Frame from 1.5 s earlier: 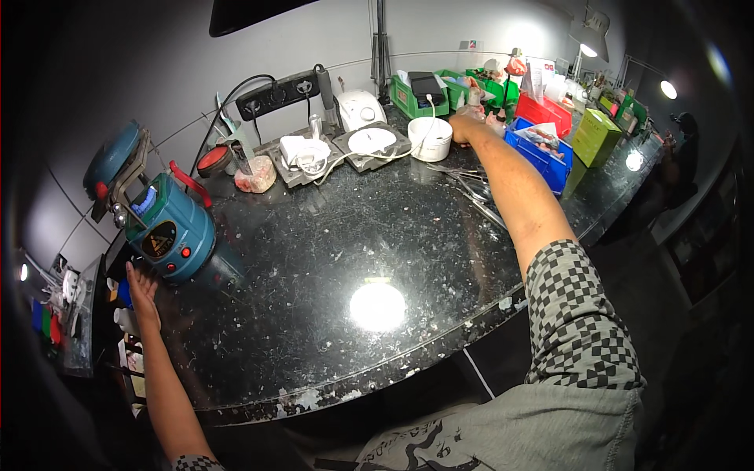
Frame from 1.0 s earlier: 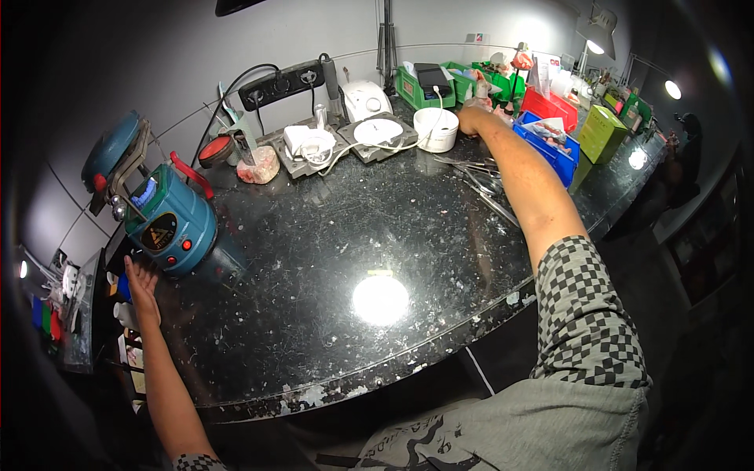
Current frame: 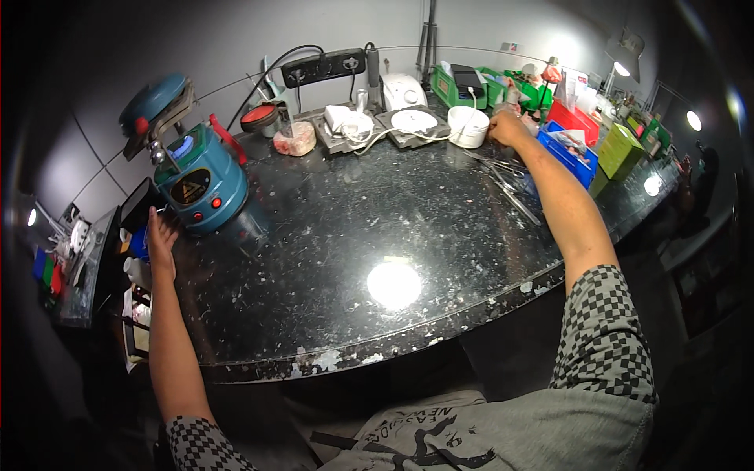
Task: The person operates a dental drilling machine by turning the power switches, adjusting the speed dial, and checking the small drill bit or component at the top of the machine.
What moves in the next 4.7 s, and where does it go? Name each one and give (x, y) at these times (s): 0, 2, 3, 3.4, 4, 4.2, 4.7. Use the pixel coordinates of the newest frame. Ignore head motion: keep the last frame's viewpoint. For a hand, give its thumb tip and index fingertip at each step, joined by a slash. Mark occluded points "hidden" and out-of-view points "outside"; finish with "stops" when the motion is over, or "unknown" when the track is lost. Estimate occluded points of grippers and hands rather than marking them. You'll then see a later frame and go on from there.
tiny metal component: hidden (319, 236) (308, 231) (303, 229) (301, 226) (302, 228) (309, 235)
left hand: (145, 215)/(154, 211) (197, 199)/(188, 187) (283, 234)/(279, 223) (298, 237)/(292, 218) (295, 235)/(290, 227) (294, 236)/(290, 229) (299, 244)/(297, 233)
right hand: (484, 136)/(485, 130) (322, 228)/(322, 226) (321, 247)/(318, 232) (307, 225)/(307, 233) (309, 220)/(305, 225) (310, 221)/(306, 226) (315, 230)/(311, 233)

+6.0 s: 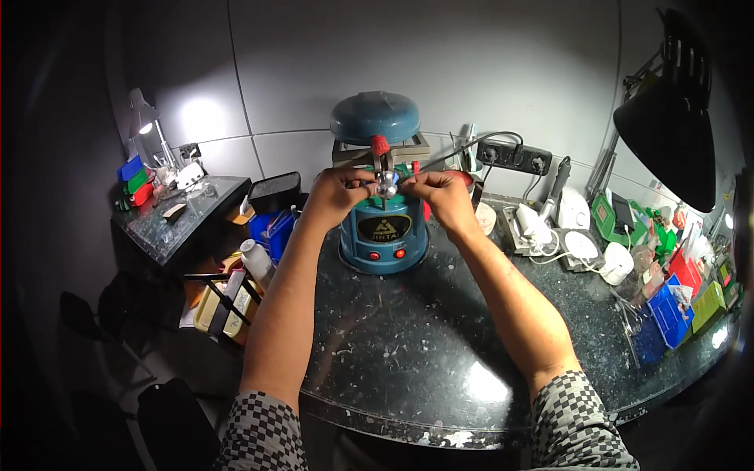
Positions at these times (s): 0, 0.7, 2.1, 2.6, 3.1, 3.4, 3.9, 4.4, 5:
left hand: (373, 193)/(371, 185) (370, 179)/(373, 172) (369, 179)/(373, 171) (361, 180)/(372, 173) (364, 181)/(366, 174) (364, 178)/(367, 177) (349, 164)/(362, 167) (349, 164)/(360, 169) (353, 164)/(350, 177)
right hand: (410, 188)/(406, 188) (400, 182)/(402, 184) (409, 184)/(403, 179) (414, 177)/(410, 173) (417, 173)/(413, 169) (419, 172)/(416, 168) (418, 174)/(417, 171) (415, 175)/(411, 174) (415, 176)/(411, 176)

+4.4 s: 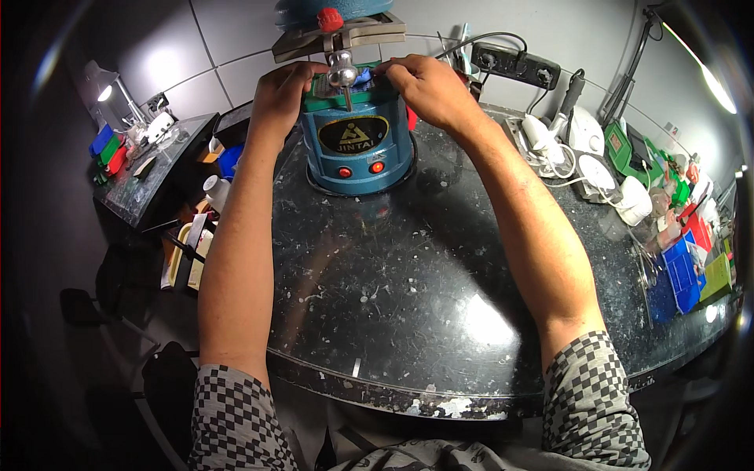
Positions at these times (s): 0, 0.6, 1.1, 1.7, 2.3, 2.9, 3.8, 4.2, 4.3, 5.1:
left hand: (307, 64)/(325, 70) (313, 64)/(313, 81) (314, 63)/(315, 80) (296, 73)/(308, 80) (349, 158)/(310, 116) (346, 174)/(317, 123) (349, 177)/(315, 120) (350, 176)/(314, 120) (347, 177)/(312, 121) (322, 147)/(310, 125)
right hand: (393, 69)/(390, 72) (393, 71)/(389, 74) (392, 72)/(389, 75) (403, 76)/(397, 75) (413, 150)/(418, 121) (424, 148)/(428, 129) (420, 149)/(416, 119) (419, 148)/(417, 121) (417, 148)/(418, 122) (416, 137)/(422, 126)

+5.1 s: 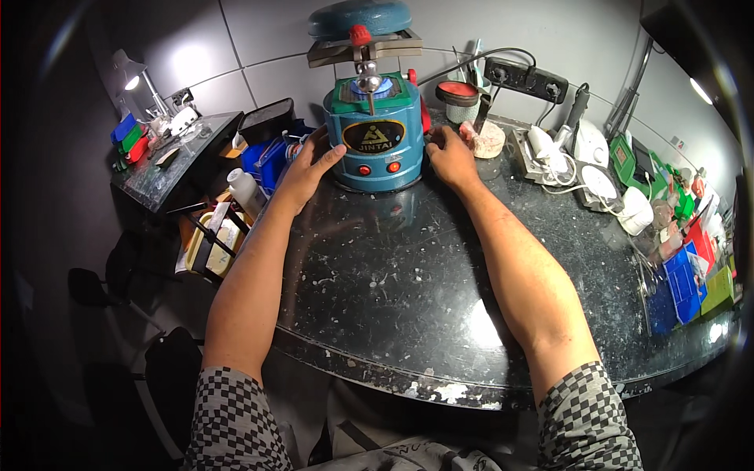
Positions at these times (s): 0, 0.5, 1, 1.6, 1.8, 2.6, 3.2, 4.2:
left hand: (341, 147)/(330, 128) (307, 136)/(311, 141) (326, 175)/(315, 171) (336, 188)/(331, 182) (334, 197)/(334, 189) (343, 195)/(345, 189) stops
right hand: (429, 145)/(434, 134) (423, 145)/(430, 139) (424, 145)/(429, 145) (424, 142)/(431, 157) (424, 142)/(430, 157) (424, 155)/(425, 167) (417, 171)/(428, 179) (417, 171)/(426, 179)

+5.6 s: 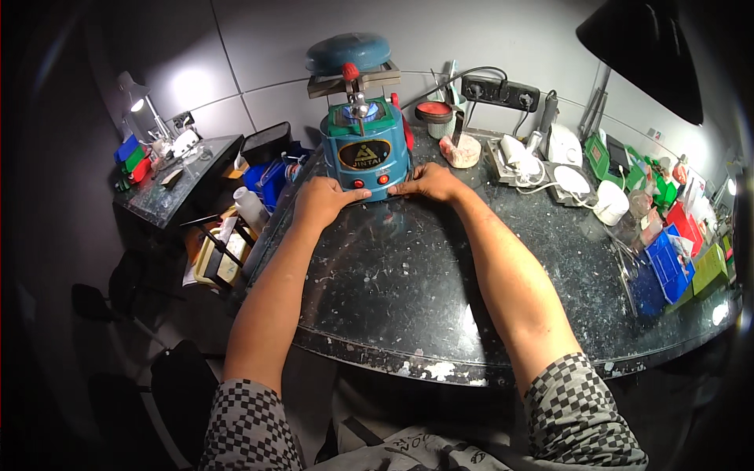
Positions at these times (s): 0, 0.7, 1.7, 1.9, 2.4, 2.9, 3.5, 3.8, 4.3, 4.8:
left hand: (367, 197)/(334, 206) (374, 199)/(339, 209) (373, 198)/(338, 207) (373, 199)/(338, 208) (373, 198)/(338, 208) (373, 199)/(337, 207) (358, 188)/(330, 208) (320, 174)/(309, 187) (326, 187)/(318, 200) (325, 162)/(317, 152)
right hand: (391, 193)/(408, 193) (391, 205)/(396, 191) (385, 208)/(396, 199) (385, 207)/(395, 200) (387, 203)/(389, 200) (389, 206)/(389, 202) (399, 183)/(396, 179) (421, 165)/(424, 162) (419, 158)/(423, 157) (418, 146)/(421, 139)

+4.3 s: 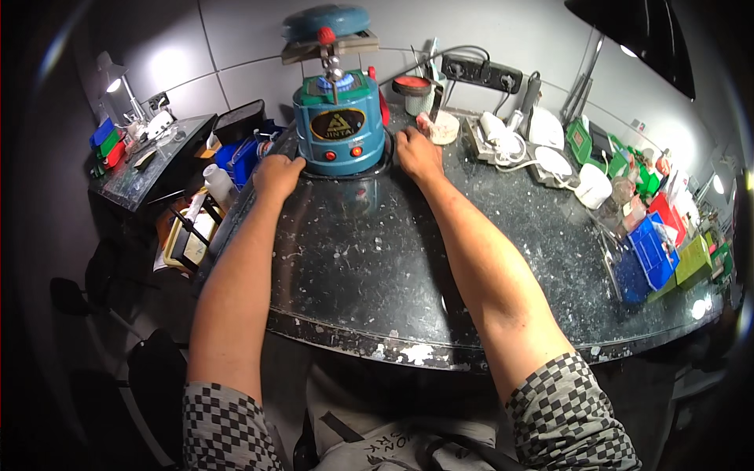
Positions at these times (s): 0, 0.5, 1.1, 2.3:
left hand: (302, 161)/(293, 174) (302, 132)/(294, 123) (330, 161)/(311, 127) (335, 165)/(302, 123)
right hand: (400, 133)/(404, 133) (399, 121)/(403, 115) (388, 117)/(394, 109) (389, 122)/(388, 112)

